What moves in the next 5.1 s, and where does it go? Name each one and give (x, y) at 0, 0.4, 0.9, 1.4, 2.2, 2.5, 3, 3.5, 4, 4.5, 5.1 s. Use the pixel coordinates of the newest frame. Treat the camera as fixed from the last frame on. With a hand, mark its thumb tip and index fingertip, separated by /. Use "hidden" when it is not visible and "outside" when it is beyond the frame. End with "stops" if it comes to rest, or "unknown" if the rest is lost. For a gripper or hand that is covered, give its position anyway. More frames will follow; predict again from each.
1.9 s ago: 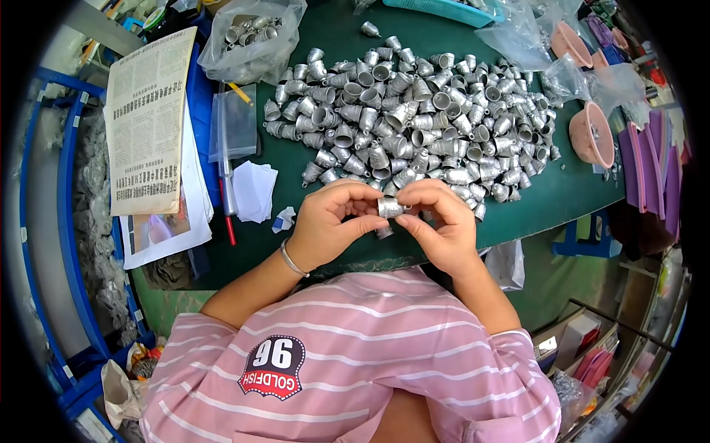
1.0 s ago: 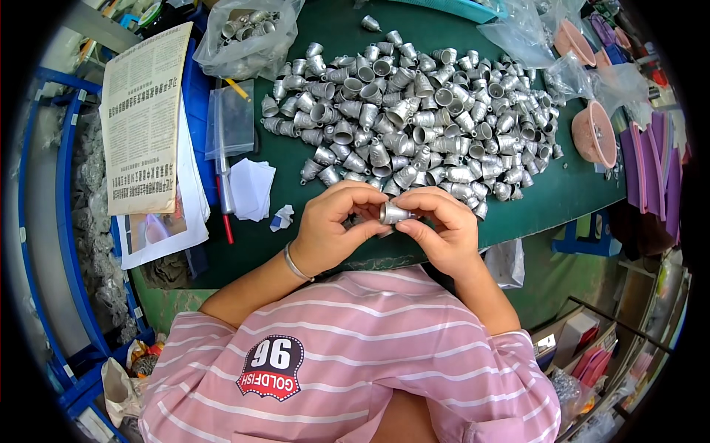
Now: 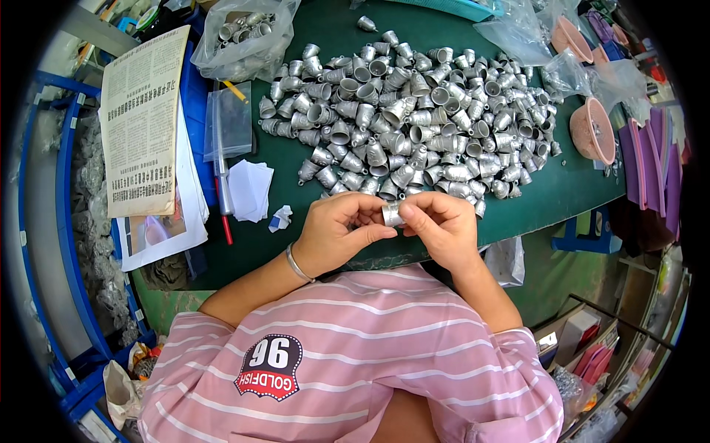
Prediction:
small silver metal bell: (393, 215) (395, 215) (338, 183) (338, 203) (348, 214) (347, 215) (346, 216) (349, 223) (320, 208) (348, 215) (345, 209)
small silver metal bell: hidden hidden hidden (385, 179) (390, 203) (391, 204) (387, 207) (387, 220) (326, 218) (353, 208) hidden
small silver metal bell: hidden hidden hidden hidden hidden hidden hidden hidden (385, 155) (383, 201) (381, 197)
left hand: (384, 233)/(384, 208) (382, 231)/(383, 203) (343, 194)/(332, 167) (368, 208)/(358, 175) (380, 221)/(379, 192) (379, 221)/(376, 191) (379, 223)/(377, 191) (387, 229)/(383, 203) (317, 178)/(332, 181) (383, 219)/(375, 186) (377, 213)/(372, 185)
right hand: (402, 210)/(398, 208) (401, 224)/(410, 201) (417, 177)/(413, 166) (388, 187)/(393, 171) (400, 205)/(401, 191) (406, 212)/(410, 190) (394, 216)/(395, 196) (397, 221)/(393, 204) (386, 168)/(392, 146) (393, 191)/(383, 178) (395, 189)/(388, 190)

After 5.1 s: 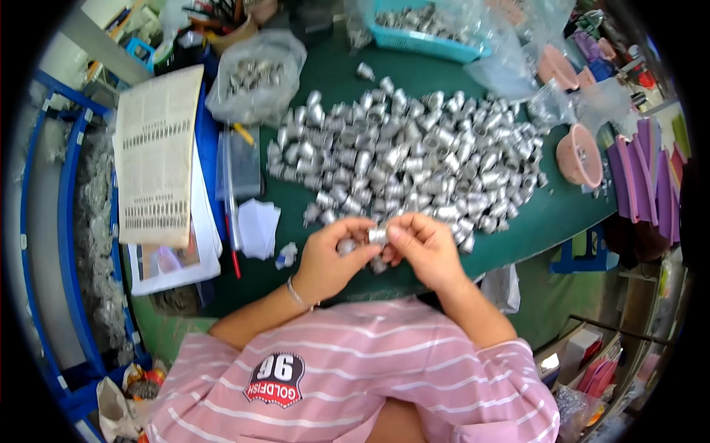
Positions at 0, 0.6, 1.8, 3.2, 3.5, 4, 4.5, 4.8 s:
small silver metal bell: (346, 247) (337, 236) (343, 239) (342, 258) (332, 253) (508, 272) hidden hidden
small silver metal bell: (378, 236) (364, 216) (385, 227) (373, 251) (369, 243) (519, 268) hidden hidden
small silver metal bell: (328, 198) (328, 198) (328, 198) (328, 198) (328, 198) (328, 198) (326, 199) (362, 226)
left hand: (375, 250)/(370, 225) (359, 229)/(357, 222) (373, 240)/(373, 209) (371, 259)/(366, 235) (370, 256)/(361, 233) (326, 195)/(325, 186) (322, 199)/(315, 196) (349, 225)/(348, 218)
right hand: (391, 229)/(385, 229) (377, 225)/(380, 211) (388, 239)/(391, 215) (384, 249)/(379, 234) (383, 251)/(368, 228) (532, 256)/(522, 251) (549, 260)/(562, 255) (378, 245)/(383, 213)

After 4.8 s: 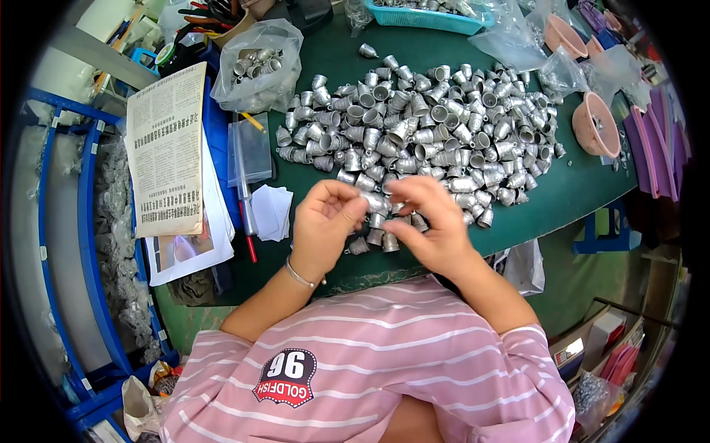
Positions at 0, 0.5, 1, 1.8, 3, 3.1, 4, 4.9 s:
small silver metal bell: (374, 203) (387, 217) (390, 216) (387, 217) hidden hidden hidden hidden
small silver metal bell: (325, 192) (325, 192) (325, 192) (325, 192) (376, 214) (378, 214) (385, 214) (386, 220)
left hand: (360, 202)/(358, 195) (359, 208)/(375, 205) (377, 226)/(377, 199) (380, 229)/(377, 199) (364, 211)/(371, 194) (363, 210)/(372, 195) (373, 224)/(375, 205) (377, 233)/(375, 207)
right hand: (390, 221)/(393, 187) (390, 225)/(387, 208) (391, 222)/(390, 204) (397, 221)/(395, 201) (387, 215)/(383, 201) (389, 213)/(384, 202) (393, 219)/(390, 201) (395, 230)/(392, 209)

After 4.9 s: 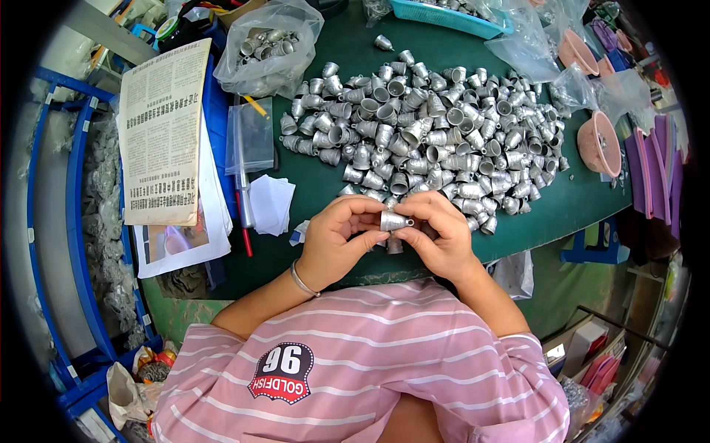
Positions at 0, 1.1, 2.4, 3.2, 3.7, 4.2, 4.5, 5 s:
small silver metal bell: hidden (350, 195) (399, 212) (395, 217) stops
left hand: (382, 234)/(383, 207) (345, 206)/(344, 187) (387, 228)/(388, 200) (384, 230)/(383, 205) stops
right hand: (401, 232)/(401, 211) (541, 268)/(535, 267) (403, 223)/(405, 201) (401, 222)/(399, 205) (401, 225)/(399, 208) (402, 227)/(401, 206) stops

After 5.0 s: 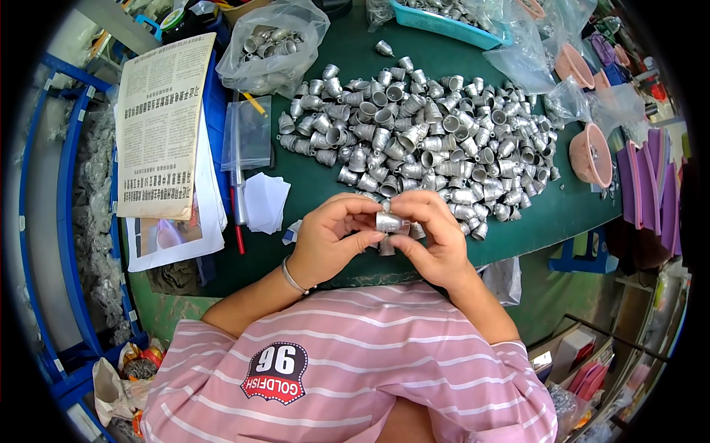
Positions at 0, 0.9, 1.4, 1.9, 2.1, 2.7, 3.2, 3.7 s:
small silver metal bell: (390, 223) (401, 226) (406, 228) (413, 226) (411, 226) hidden hidden (410, 230)
small silver metal bell: hidden (346, 230) (373, 214) (380, 213) stops
left hand: (377, 235)/(379, 207) (345, 236)/(342, 224) (365, 224)/(371, 200) stops
right hand: (396, 232)/(398, 209) (391, 226)/(392, 218) (377, 226)/(380, 202) (384, 224)/(386, 200) (383, 224)/(385, 202) (382, 223)/(383, 205) (382, 224)/(379, 206) (383, 229)/(382, 205)

